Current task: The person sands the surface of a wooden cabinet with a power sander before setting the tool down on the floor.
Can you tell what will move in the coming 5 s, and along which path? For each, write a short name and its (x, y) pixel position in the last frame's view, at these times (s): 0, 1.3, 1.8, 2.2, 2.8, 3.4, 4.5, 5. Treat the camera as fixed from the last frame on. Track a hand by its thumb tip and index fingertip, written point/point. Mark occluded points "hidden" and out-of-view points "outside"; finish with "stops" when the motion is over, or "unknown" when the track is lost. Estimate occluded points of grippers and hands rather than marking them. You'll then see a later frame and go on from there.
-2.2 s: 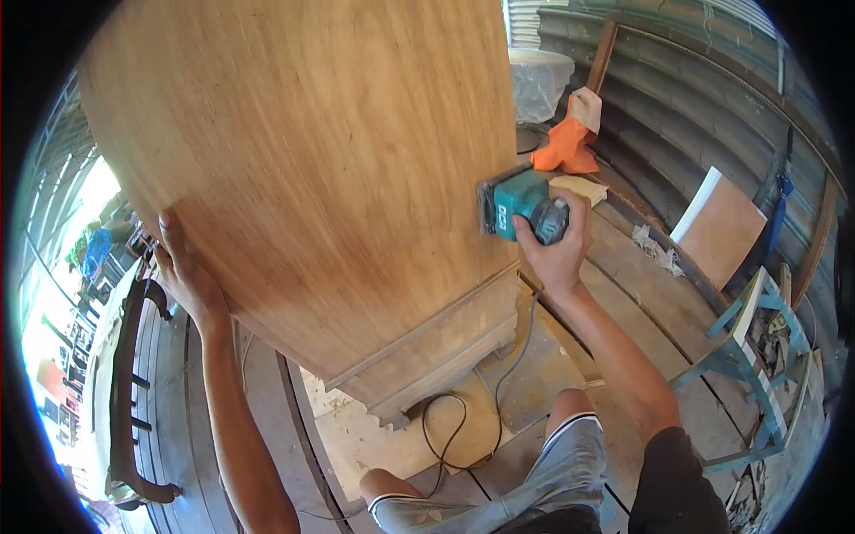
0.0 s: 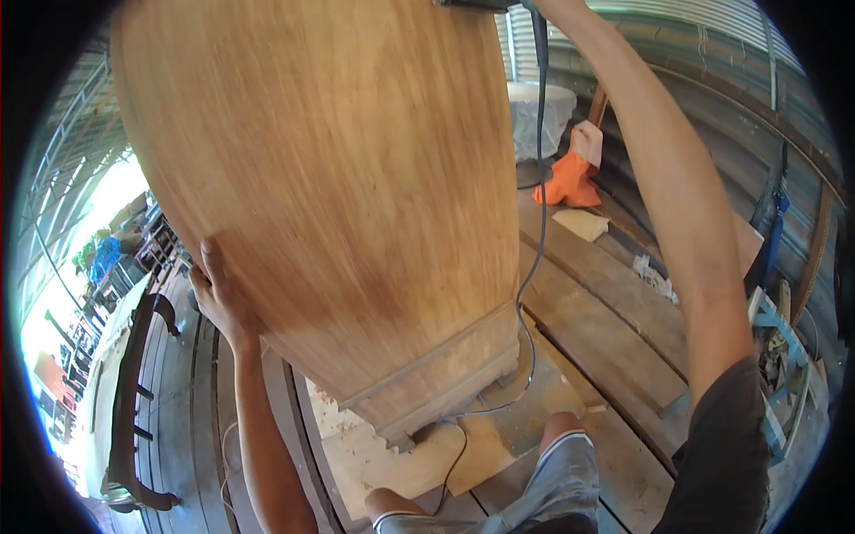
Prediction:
teal corded power sander: (484, 4) (486, 232) (394, 0) (382, 5) (464, 250) (476, 309) (428, 248) (344, 29)
right hand: outside (486, 244)/(518, 213) outside outside (468, 262)/(497, 232) (476, 325)/(500, 303) (431, 263)/(459, 224) (343, 17)/outside

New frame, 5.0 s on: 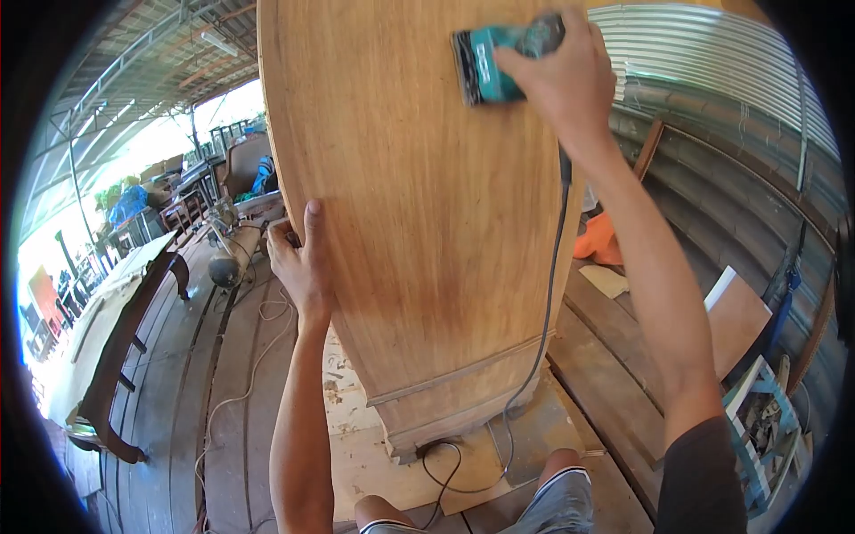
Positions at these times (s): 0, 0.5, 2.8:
teal corded power sander: (500, 61) (478, 5) outside
right hand: (504, 52)/(545, 19) outside outside

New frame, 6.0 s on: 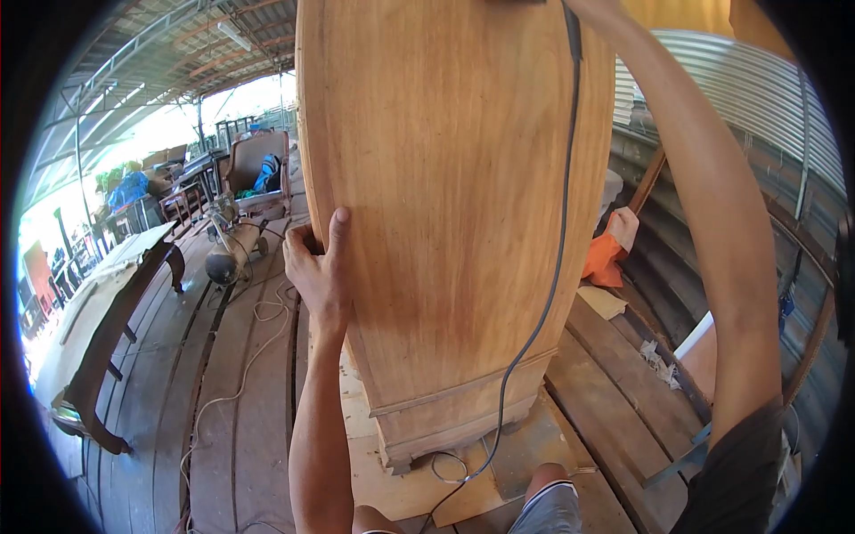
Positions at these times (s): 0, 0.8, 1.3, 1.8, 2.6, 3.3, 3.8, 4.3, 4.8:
teal corded power sander: hidden hidden (410, 5) (438, 192) (461, 378) (491, 304) (493, 366) (519, 177) (517, 264)

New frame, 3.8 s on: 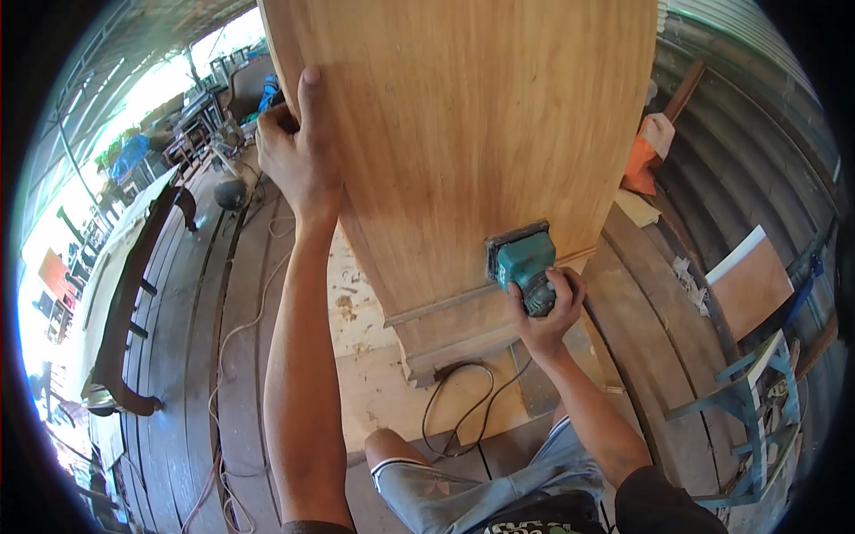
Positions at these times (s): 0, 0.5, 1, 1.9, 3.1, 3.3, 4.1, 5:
teal corded power sander: (524, 264) (550, 15) (555, 131) (543, 255) hidden outside (501, 238) (468, 276)
right hand: (515, 282)/(550, 266) (555, 14)/outside unknown

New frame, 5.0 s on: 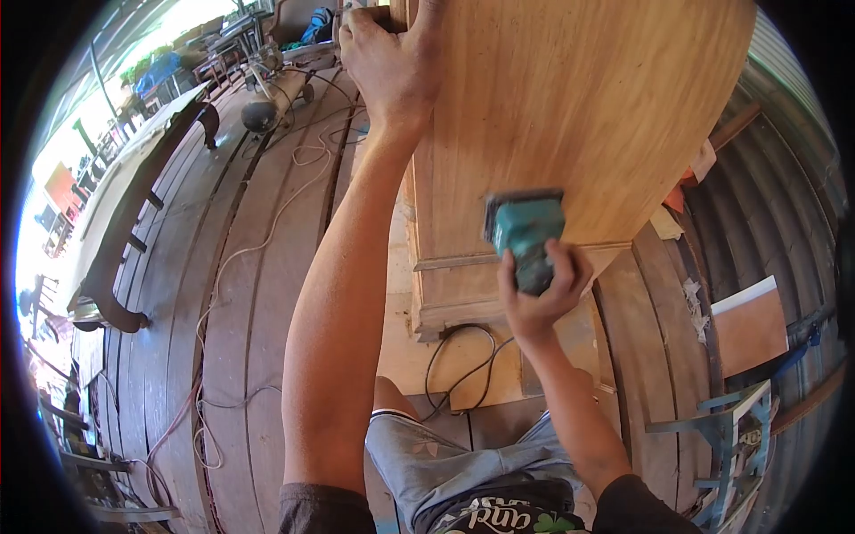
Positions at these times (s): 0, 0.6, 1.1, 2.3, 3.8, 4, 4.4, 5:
teal corded power sander: (526, 234) (566, 88) hidden (492, 182) hidden outside (476, 125) (481, 218)
left hand: outside/(399, 25) (413, 73)/(400, 85) (412, 200)/(410, 205) (518, 242)/(485, 184) unknown
right hand: (512, 253)/(552, 240) (557, 115)/(608, 69) unknown

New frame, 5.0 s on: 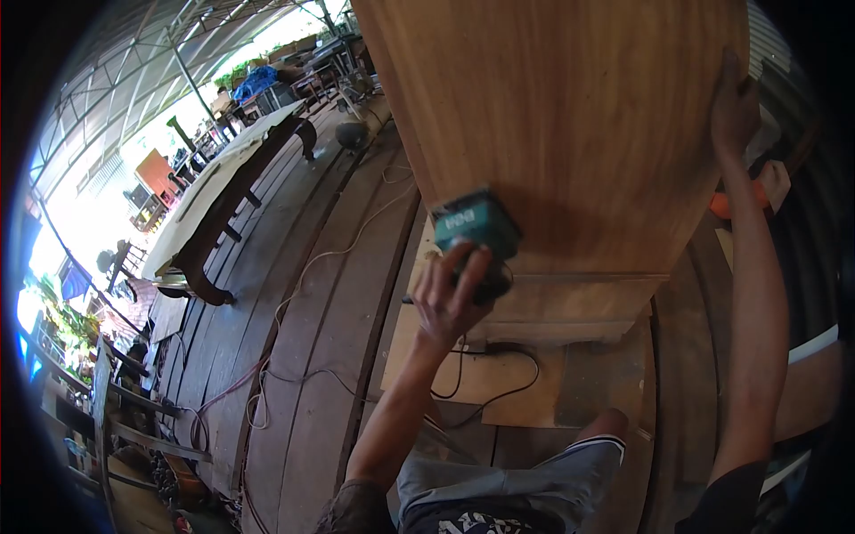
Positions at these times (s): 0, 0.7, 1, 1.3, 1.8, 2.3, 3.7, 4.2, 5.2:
teal corded power sander: (477, 239) (497, 208) (485, 209) (490, 174) outside hidden hidden hidden hidden
left hand: (489, 276)/(488, 249) (514, 242)/(505, 213) (502, 242)/(485, 214) (507, 213)/(495, 174) unknown

